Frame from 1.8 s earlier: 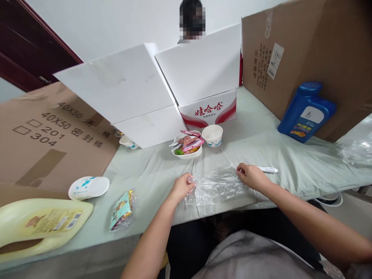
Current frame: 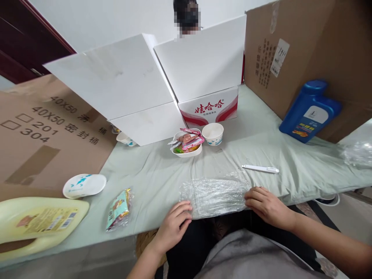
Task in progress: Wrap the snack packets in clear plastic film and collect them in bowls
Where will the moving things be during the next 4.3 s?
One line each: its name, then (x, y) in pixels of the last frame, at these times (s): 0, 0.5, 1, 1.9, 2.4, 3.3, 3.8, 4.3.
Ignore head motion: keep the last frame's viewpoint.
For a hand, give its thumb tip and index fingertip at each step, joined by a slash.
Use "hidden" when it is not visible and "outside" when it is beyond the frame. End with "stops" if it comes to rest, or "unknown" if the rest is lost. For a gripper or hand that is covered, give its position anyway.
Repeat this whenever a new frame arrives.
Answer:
clear plastic film: (215, 197) (216, 184) (213, 185) (223, 191) (221, 190) (224, 193) (214, 184) (217, 183)
left hand: (188, 218)/(192, 219) (186, 183)/(186, 179) (205, 188)/(200, 180) (218, 209)/(229, 207) (212, 189)/(215, 188) (218, 188)/(223, 181) (214, 187)/(215, 170) (213, 182)/(214, 177)
right hand: (250, 205)/(244, 204) (243, 176)/(242, 174) (233, 208)/(225, 188) (213, 176)/(210, 178) (209, 174)/(209, 174) (231, 208)/(227, 204) (218, 186)/(214, 185) (217, 172)/(218, 171)

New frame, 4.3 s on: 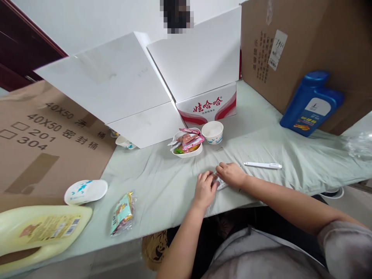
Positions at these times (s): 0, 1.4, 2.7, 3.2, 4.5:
clear plastic film: (123, 215) (123, 215) (208, 176) (210, 174) (203, 182)
teal, red and gold snack packets: (123, 214) (123, 214) (208, 176) (209, 175) (213, 182)
white utility knife: (263, 165) (273, 166) (247, 177) (270, 179) (272, 164)
left hand: (215, 181)/(216, 176) (195, 182)/(195, 177) (201, 177)/(200, 170) (181, 171)/(179, 169) (171, 173)/(164, 171)
right hand: (219, 170)/(220, 170) (250, 165)/(247, 161) (220, 175)/(216, 173) (252, 158)/(251, 156) (228, 204)/(224, 198)

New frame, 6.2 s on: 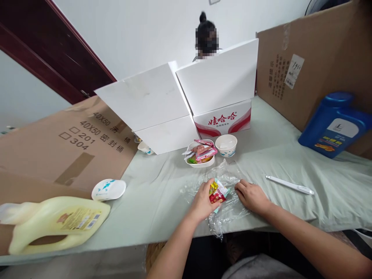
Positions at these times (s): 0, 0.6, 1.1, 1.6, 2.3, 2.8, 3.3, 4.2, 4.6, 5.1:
clear plastic film: (220, 201) (215, 198) (215, 198) (215, 198) (215, 198) (214, 192) (218, 205) (218, 193) (224, 191) (219, 192)
teal, red and gold snack packets: (217, 191) (194, 141) (191, 143) (201, 149) (202, 148) stops
left hand: (219, 203)/(214, 180) (191, 147)/(196, 136) (195, 144)/(192, 139) (206, 156)/(197, 143) (202, 159)/(201, 152) (233, 235)/(234, 217) (207, 221)/(212, 220) (192, 186)/(190, 184) (215, 199)/(217, 192) (209, 199)/(207, 184)
right hand: (237, 189)/(236, 191) (237, 189)/(236, 192) (237, 189)/(236, 192) (237, 189)/(236, 191) (237, 189)/(236, 191) (238, 189)/(235, 183) (261, 235)/(246, 218) (242, 181)/(243, 181) (247, 178)/(247, 177) (228, 208)/(223, 187)

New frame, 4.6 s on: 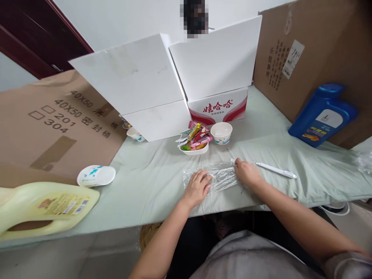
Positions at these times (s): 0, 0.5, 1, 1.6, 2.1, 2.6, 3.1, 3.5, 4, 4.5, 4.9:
clear plastic film: (216, 177) (211, 178) (215, 186) (214, 179) (214, 180) (232, 195) (225, 180) (227, 183) (226, 179) (227, 179) (222, 172)
left hand: (207, 184)/(210, 177) (202, 184)/(200, 171) (190, 200)/(195, 200) (190, 175)/(190, 175) (212, 179)/(209, 174) (230, 195)/(234, 186) (221, 190)/(232, 187) (216, 174)/(222, 174) (220, 174)/(226, 169) (223, 177)/(226, 164) (217, 176)/(222, 162)
right hand: (238, 164)/(239, 164) (220, 192)/(216, 173) (244, 200)/(239, 197) (239, 173)/(240, 174) (234, 207)/(227, 188) (245, 212)/(235, 218) (221, 165)/(219, 165) (220, 166)/(219, 164) (231, 200)/(224, 190) (232, 190)/(227, 191) (224, 166)/(224, 166)

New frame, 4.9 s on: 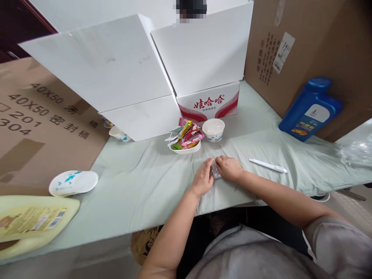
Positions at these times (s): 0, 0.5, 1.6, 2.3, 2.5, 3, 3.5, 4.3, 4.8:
white paper cup with blue print: (213, 129) (213, 129) (256, 104) (249, 89) stops
white bowl of snacks: (185, 142) (185, 142) (185, 142) (187, 144) (188, 144) (233, 134) (241, 121) (252, 102) (252, 102)
white paper cup with blue print: (120, 135) (120, 135) (120, 135) (120, 135) (120, 135) (120, 135) (120, 135) (111, 138) (118, 139)
left hand: (210, 175)/(215, 160) (211, 172)/(212, 164) (211, 171)/(213, 168) (210, 170)/(213, 169) (210, 170)/(213, 169) (209, 173)/(212, 170) (210, 173)/(213, 170) (125, 148)/(126, 145) (112, 130)/(110, 132)
right hand: (217, 164)/(217, 164) (219, 175)/(213, 171) (250, 109)/(249, 103) (201, 150)/(200, 144) (204, 153)/(201, 145) (245, 139)/(248, 135) unknown

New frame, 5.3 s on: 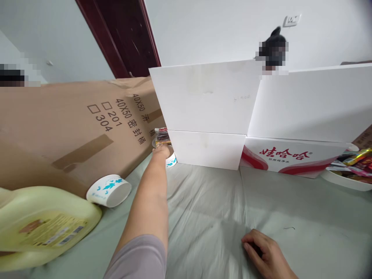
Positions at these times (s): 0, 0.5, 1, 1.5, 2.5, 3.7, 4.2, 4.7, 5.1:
white paper cup with blue print: (170, 158) (163, 184) (218, 248) (283, 228) (291, 226) stops
clear plastic bowl: (162, 143) (157, 163) (199, 197) (217, 215) (217, 232) (218, 246) (233, 204) (257, 204) (257, 207)
red and white wrapped snack pack: (162, 132) (162, 132) (162, 132) (162, 132) (204, 178) (196, 191) (185, 191) (174, 191) (183, 198)
yellow wrapped snack pack: hidden hidden (214, 219) (214, 219) (214, 219) (215, 249) (200, 233) stops
dark wrapped snack pack: hidden (216, 211) (216, 211) (216, 211) (216, 211) (220, 226) (231, 258) stops
left hand: (169, 149)/(166, 145) (161, 171)/(163, 168) (207, 210)/(207, 203) (227, 240)/(226, 226) (222, 208)/(207, 193) (212, 269)/(206, 214) unknown
right hand: (245, 243)/(243, 249) (247, 243)/(243, 247) (232, 272)/(224, 236) (287, 241)/(285, 234) (229, 238)/(229, 238) (237, 243)/(238, 250) (251, 215)/(247, 214) (271, 206)/(273, 214) (284, 261)/(292, 272)

